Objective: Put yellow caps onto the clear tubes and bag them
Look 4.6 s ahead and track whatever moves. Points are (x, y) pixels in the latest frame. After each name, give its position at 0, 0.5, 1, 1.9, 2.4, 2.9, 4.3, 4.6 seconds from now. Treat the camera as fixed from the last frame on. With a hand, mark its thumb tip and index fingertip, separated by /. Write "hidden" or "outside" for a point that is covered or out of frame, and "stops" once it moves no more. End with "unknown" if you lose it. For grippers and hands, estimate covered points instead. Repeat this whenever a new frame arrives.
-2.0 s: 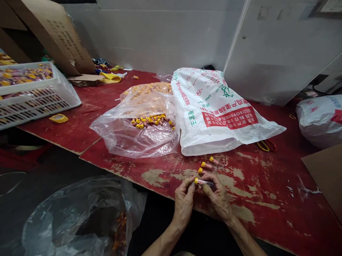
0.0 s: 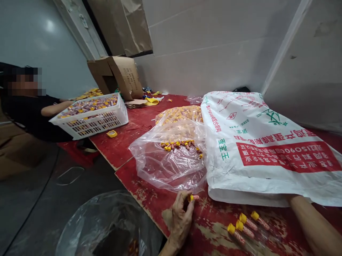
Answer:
clear tube with yellow cap: (194, 198) (195, 199) (243, 245) (283, 220) stops
clear tube with yellow cap: hidden hidden hidden hidden (192, 171) (201, 198) outside outside
left hand: (193, 199)/(193, 193) (194, 203)/(191, 197) (239, 252)/(240, 240) (200, 149)/(201, 150) (190, 172)/(190, 170) (199, 203)/(197, 197) outside (214, 213)/(220, 208)

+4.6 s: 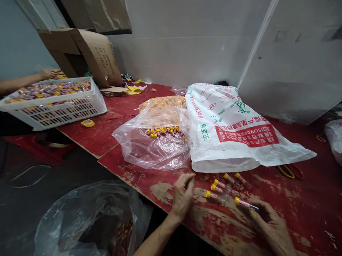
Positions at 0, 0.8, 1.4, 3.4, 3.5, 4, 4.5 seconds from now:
clear tube with yellow cap: hidden hidden hidden hidden hidden (176, 142) (217, 197)
right hand: (249, 212)/(248, 205) (239, 162)/(238, 162) (238, 184)/(236, 176) (243, 156)/(241, 155) (244, 155)/(241, 155) (249, 166)/(248, 166) (219, 201)/(217, 191)

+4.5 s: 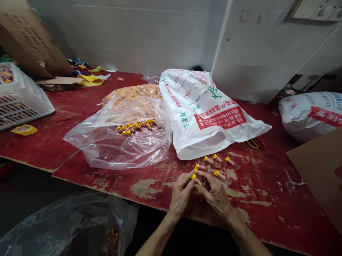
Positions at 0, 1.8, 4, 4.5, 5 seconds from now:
clear tube with yellow cap: (199, 181) (229, 173) (229, 170) stops
clear tube with yellow cap: hidden (148, 140) (171, 177) (176, 183) (176, 181)
left hand: (196, 180)/(197, 172) (149, 136)/(146, 139) (168, 179)/(165, 175) (172, 184)/(172, 181) (173, 184)/(173, 179)
right hand: (198, 184)/(197, 175) (233, 175)/(232, 170) (210, 138)/(211, 134) unknown

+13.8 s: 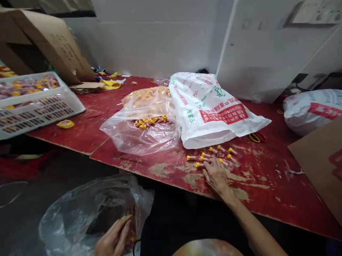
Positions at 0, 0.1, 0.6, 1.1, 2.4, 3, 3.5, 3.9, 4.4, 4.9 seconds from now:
clear tube with yellow cap: (203, 166) (201, 165) (250, 192) (252, 192) (195, 190) (195, 206) (205, 202) (210, 186) (206, 185) (205, 185)
clear tube with yellow cap: (224, 163) (224, 163) (224, 163) (224, 163) (224, 163) (225, 162) (242, 188) (213, 190) (209, 185) (209, 187)
clear tube with yellow cap: (233, 159) (233, 159) (233, 159) (233, 159) (233, 159) (233, 159) (233, 159) (233, 159) (232, 158) (237, 179)
right hand: (206, 168)/(204, 164) (203, 167)/(203, 163) (247, 189)/(249, 194) (248, 187)/(254, 195) (218, 228)/(214, 213) (227, 168)/(227, 163) (238, 183)/(241, 188) (238, 181)/(239, 186) (231, 163)/(230, 160) (236, 172)/(239, 177)

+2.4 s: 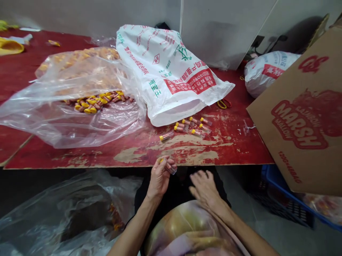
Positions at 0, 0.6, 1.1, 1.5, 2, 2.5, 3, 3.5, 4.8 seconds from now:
clear tube with yellow cap: (168, 166) (169, 180) (179, 173) (182, 158) (179, 158) (177, 158) (178, 157) (172, 157) (151, 162)
clear tube with yellow cap: (198, 133) (196, 133) (212, 151) (187, 160) (183, 157) (183, 159) (186, 156) (179, 155) (162, 154)
clear tube with yellow cap: (205, 129) (205, 129) (205, 129) (205, 129) (203, 127) (208, 145) (203, 144) (185, 153) (166, 150)
left hand: (166, 158)/(167, 156) (171, 166)/(173, 163) (178, 159)/(182, 161) (184, 147)/(187, 147) (183, 144)/(181, 145) (183, 147)/(181, 146) (184, 146)/(183, 143) (175, 146)/(177, 139) (153, 151)/(154, 149)
right hand: (194, 188)/(190, 178) (198, 137)/(198, 133) (208, 148)/(211, 152) (209, 146)/(210, 150) (201, 132)/(200, 130) (206, 139)/(209, 143) (201, 138)/(201, 143) (204, 123)/(203, 119) (159, 156)/(156, 146)

